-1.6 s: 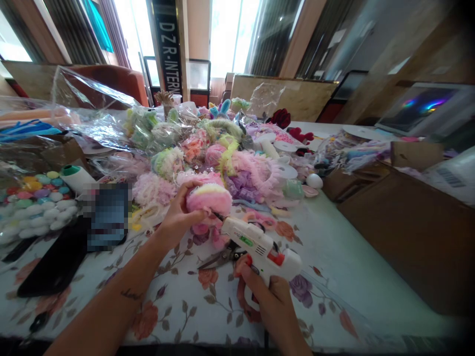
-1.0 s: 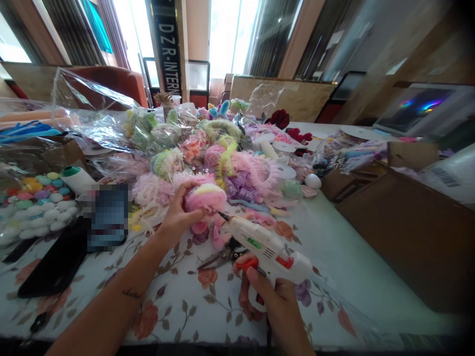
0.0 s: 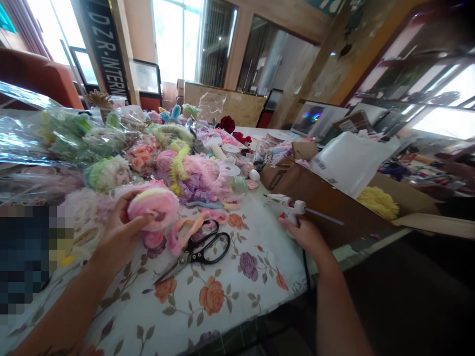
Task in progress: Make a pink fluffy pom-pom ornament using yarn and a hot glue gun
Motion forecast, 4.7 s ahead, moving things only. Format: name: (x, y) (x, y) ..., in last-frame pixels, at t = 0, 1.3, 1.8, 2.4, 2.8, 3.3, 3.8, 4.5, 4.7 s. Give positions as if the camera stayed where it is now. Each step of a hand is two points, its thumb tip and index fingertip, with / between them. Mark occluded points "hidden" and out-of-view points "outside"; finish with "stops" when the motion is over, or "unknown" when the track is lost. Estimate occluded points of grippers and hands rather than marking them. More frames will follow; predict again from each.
white hot glue gun: (288, 208) (277, 211) stops
pink fluffy pom-pom ornament: (154, 209) (167, 228) (165, 230) (165, 229) (168, 228) (165, 228) (165, 225) stops
left hand: (155, 210)/(144, 192) (169, 226)/(168, 204) (169, 232)/(163, 207) (168, 230)/(160, 208) (161, 215)/(168, 206) (176, 228)/(170, 205) (165, 218)/(166, 197) (154, 203)/(161, 199) (138, 193)/(161, 201)
right hand: (283, 221)/(286, 225) (173, 217)/(170, 207) (169, 220)/(166, 210) (167, 220)/(165, 209) (177, 211)/(170, 203) (174, 210)/(166, 204) (178, 208)/(172, 199) (174, 211)/(172, 200) (180, 209)/(180, 201)

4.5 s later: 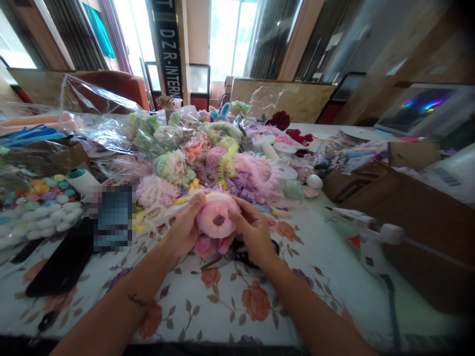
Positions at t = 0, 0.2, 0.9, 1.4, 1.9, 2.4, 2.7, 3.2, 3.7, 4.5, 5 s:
left hand: (211, 196)/(213, 193) (199, 185)/(213, 195) (214, 197)/(222, 201) (215, 198)/(221, 200) (210, 195)/(213, 194) (202, 191)/(220, 195) (217, 212)/(225, 198) (219, 209)/(213, 194) (217, 205)/(212, 189) (218, 207)/(213, 197) (228, 216)/(230, 197)
right hand: (227, 207)/(224, 196) (235, 206)/(234, 199) (232, 209)/(234, 217) (221, 220)/(222, 220) (230, 340)/(236, 338) (235, 207)/(235, 208) (207, 225)/(204, 213) (216, 217)/(214, 226) (228, 218)/(224, 228) (221, 214)/(233, 213) (229, 210)/(241, 214)

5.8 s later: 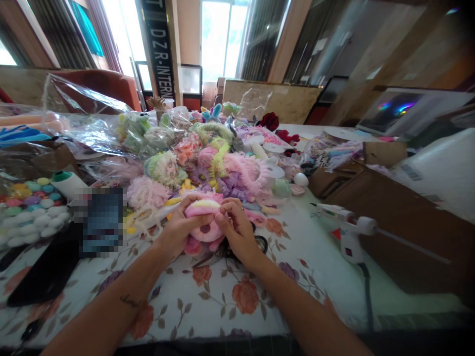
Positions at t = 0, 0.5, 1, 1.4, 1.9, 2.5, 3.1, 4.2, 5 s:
pink fluffy pom-pom ornament: (205, 220) (203, 215) (207, 212) (205, 215) (201, 214) (202, 214) (204, 213) stops
left hand: (215, 215)/(203, 203) (209, 208)/(205, 190) (206, 205)/(209, 192) (212, 215)/(208, 194) (211, 213)/(204, 197) (211, 212)/(206, 195) (213, 216)/(205, 190) (211, 213)/(206, 192) (210, 213)/(205, 190)
right hand: (219, 212)/(220, 218) (215, 215)/(218, 208) (218, 211)/(223, 205) (214, 213)/(223, 211) (215, 214)/(215, 210) (212, 215)/(217, 209) (215, 214)/(221, 207) (216, 213)/(220, 207) (218, 210)/(222, 203)

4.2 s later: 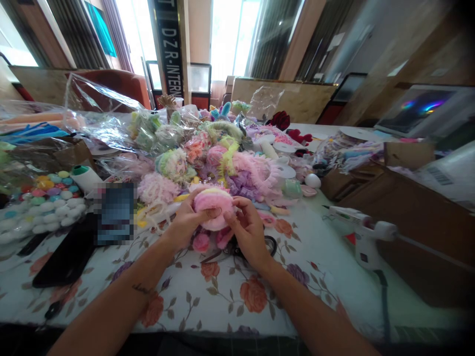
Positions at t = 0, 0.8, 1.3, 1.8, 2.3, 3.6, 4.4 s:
pink fluffy pom-pom ornament: (214, 209) (215, 207) (215, 206) (213, 207) (213, 206) (194, 188) (191, 186)
loose pink and peach yarn strand: (224, 237) (224, 237) (224, 237) (224, 237) (224, 237) (234, 234) (233, 197)
left hand: (222, 211)/(216, 189) (221, 210)/(215, 187) (222, 209)/(214, 188) (220, 211)/(208, 185) (219, 206)/(204, 179) (188, 184)/(185, 177) (185, 182)/(184, 176)
right hand: (227, 210)/(230, 205) (228, 207)/(232, 201) (228, 208)/(233, 201) (226, 211)/(231, 202) (224, 212)/(230, 201) (248, 228)/(241, 223) (241, 183)/(243, 191)

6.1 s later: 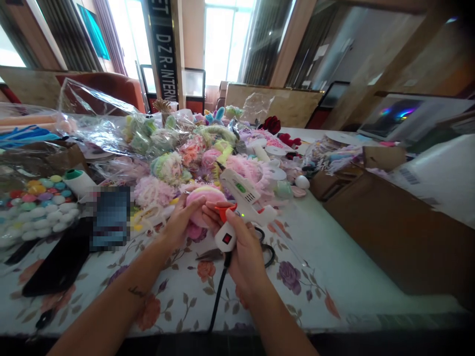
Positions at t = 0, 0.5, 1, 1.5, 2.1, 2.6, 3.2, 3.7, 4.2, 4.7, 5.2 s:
white hot glue gun: (242, 198) (261, 206) (270, 220) (249, 243) (264, 233) (267, 239) (261, 239) (260, 241) (299, 246) (346, 261) (294, 292)
left hand: (206, 197)/(202, 186) (207, 196)/(205, 188) (212, 218)/(199, 183) (205, 197)/(197, 182) (203, 197)/(192, 186) (221, 213)/(219, 210) (216, 210)/(218, 211) (207, 203)/(209, 206) (202, 201)/(203, 209) (225, 213)/(225, 216) (270, 234)/(266, 235)
right hand: (225, 208)/(219, 206) (242, 210)/(236, 208) (251, 230)/(242, 222) (232, 249)/(226, 255) (260, 241)/(241, 242) (258, 249)/(242, 249) (253, 250)/(240, 256) (251, 255)/(236, 257) (278, 254)/(265, 246) (312, 259)/(305, 256) (300, 291)/(295, 265)

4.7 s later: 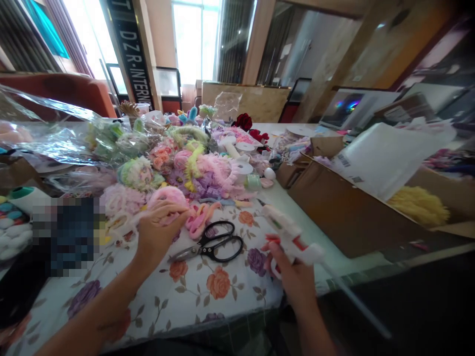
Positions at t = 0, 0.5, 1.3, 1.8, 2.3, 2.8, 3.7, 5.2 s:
white hot glue gun: (289, 238) (247, 272) (236, 276) (292, 236) (277, 226) (277, 225) (206, 185) (232, 196)
left hand: (188, 211)/(188, 214) (227, 224)/(225, 226) (220, 231)/(215, 241) (174, 210)/(166, 219) unknown
right hand: (268, 241)/(265, 239) (261, 271)/(252, 249) (261, 277)/(244, 251) (276, 241)/(275, 246) (256, 233)/(255, 231) (257, 232)/(256, 229) (191, 190)/(191, 188) (205, 208)/(206, 199)

